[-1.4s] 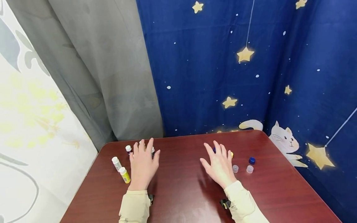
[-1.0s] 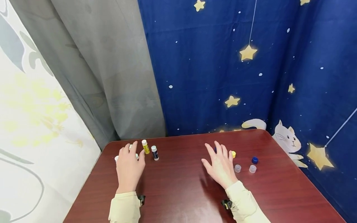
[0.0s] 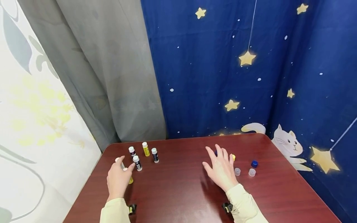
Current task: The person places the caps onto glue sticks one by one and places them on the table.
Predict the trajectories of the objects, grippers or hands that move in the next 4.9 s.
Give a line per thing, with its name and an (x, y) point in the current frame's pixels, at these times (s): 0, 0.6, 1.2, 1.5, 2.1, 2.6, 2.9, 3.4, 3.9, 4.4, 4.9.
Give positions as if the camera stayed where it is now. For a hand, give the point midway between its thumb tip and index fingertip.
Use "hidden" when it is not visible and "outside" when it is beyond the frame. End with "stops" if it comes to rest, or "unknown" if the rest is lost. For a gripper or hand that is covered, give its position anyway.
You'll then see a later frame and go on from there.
yellow glue stick: (129, 178) (129, 178) (129, 175) (129, 175) (129, 173) (131, 168) (132, 164) (135, 159) (142, 155) (146, 154) (149, 150)
left hand: (124, 161) (124, 166) (125, 173) (125, 176) (126, 174) (127, 169) (127, 164) (130, 157) (136, 155) (139, 153) (142, 151)
right hand: (202, 155) (203, 156) (204, 155) (205, 155) (206, 155) (208, 153) (209, 151) (210, 146) (212, 142) (214, 140) (220, 144)

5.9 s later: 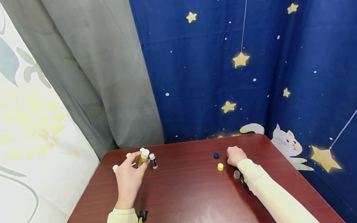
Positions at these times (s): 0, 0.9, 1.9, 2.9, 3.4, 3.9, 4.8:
yellow glue stick: (143, 159) (144, 159) (149, 159) (154, 158) (158, 158) (161, 157) (170, 156)
yellow cap: hidden hidden (225, 149) (218, 141) (218, 140) (214, 139) (207, 140)
left hand: (142, 157) (143, 158) (148, 157) (154, 157) (157, 157) (160, 156) (168, 157)
right hand: (227, 160) (226, 156) (222, 150) (213, 142) (212, 141) (208, 140) (201, 141)

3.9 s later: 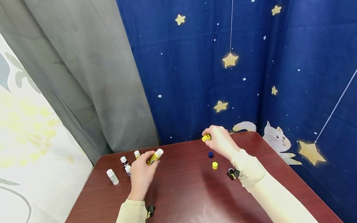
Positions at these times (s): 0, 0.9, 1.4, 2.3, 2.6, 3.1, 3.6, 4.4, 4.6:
yellow glue stick: (155, 157) (163, 156) (166, 156) (171, 155) (173, 155) stops
yellow cap: (206, 138) (199, 139) (194, 139) (188, 143) (186, 144) (184, 144) (183, 147) stops
left hand: (154, 157) (162, 157) (164, 156) (169, 156) (171, 156) stops
right hand: (201, 139) (193, 140) (189, 141) (183, 144) (181, 145) (179, 147) (178, 149) stops

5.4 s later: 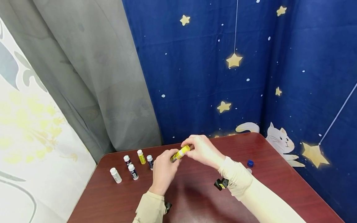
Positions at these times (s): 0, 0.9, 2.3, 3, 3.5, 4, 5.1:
yellow glue stick: (179, 155) (179, 155) (179, 157) (178, 157) (177, 156) (181, 153) (199, 148)
yellow cap: (186, 149) (185, 150) (185, 153) (184, 153) (185, 150) (189, 147) (206, 142)
left hand: (176, 156) (177, 155) (178, 157) (177, 157) (175, 157) (170, 156) (153, 153)
right hand: (181, 151) (180, 151) (179, 155) (178, 154) (179, 152) (182, 149) (201, 143)

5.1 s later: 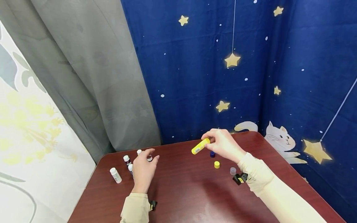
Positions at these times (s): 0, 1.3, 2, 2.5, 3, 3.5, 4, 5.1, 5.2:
yellow glue stick: (199, 147) (221, 145) (229, 141) (238, 136) (250, 134) (258, 136) (265, 140) (276, 152) (276, 153)
yellow cap: (206, 142) (228, 139) (236, 136) (245, 131) (257, 129) (264, 131) (271, 134) (280, 145) (280, 146)
left hand: (153, 153) (137, 159) (130, 162) (128, 163) (128, 166) (128, 169) (130, 169) (131, 166) (131, 165)
right hand: (201, 143) (222, 141) (231, 137) (240, 131) (252, 129) (260, 131) (266, 136) (276, 146) (277, 148)

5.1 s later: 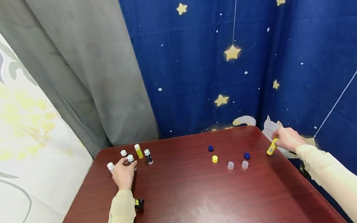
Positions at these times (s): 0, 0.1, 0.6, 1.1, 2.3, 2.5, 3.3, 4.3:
dark blue glue stick: (132, 162) (132, 161) (132, 159) (133, 158) (132, 153) (132, 153) (133, 150) (136, 149)
left hand: (128, 160) (128, 159) (128, 157) (129, 156) (129, 152) (129, 151) (131, 148) (134, 147)
right hand: (272, 142) (273, 143) (273, 145) (272, 145) (260, 140) (256, 141) (246, 151) (242, 157)

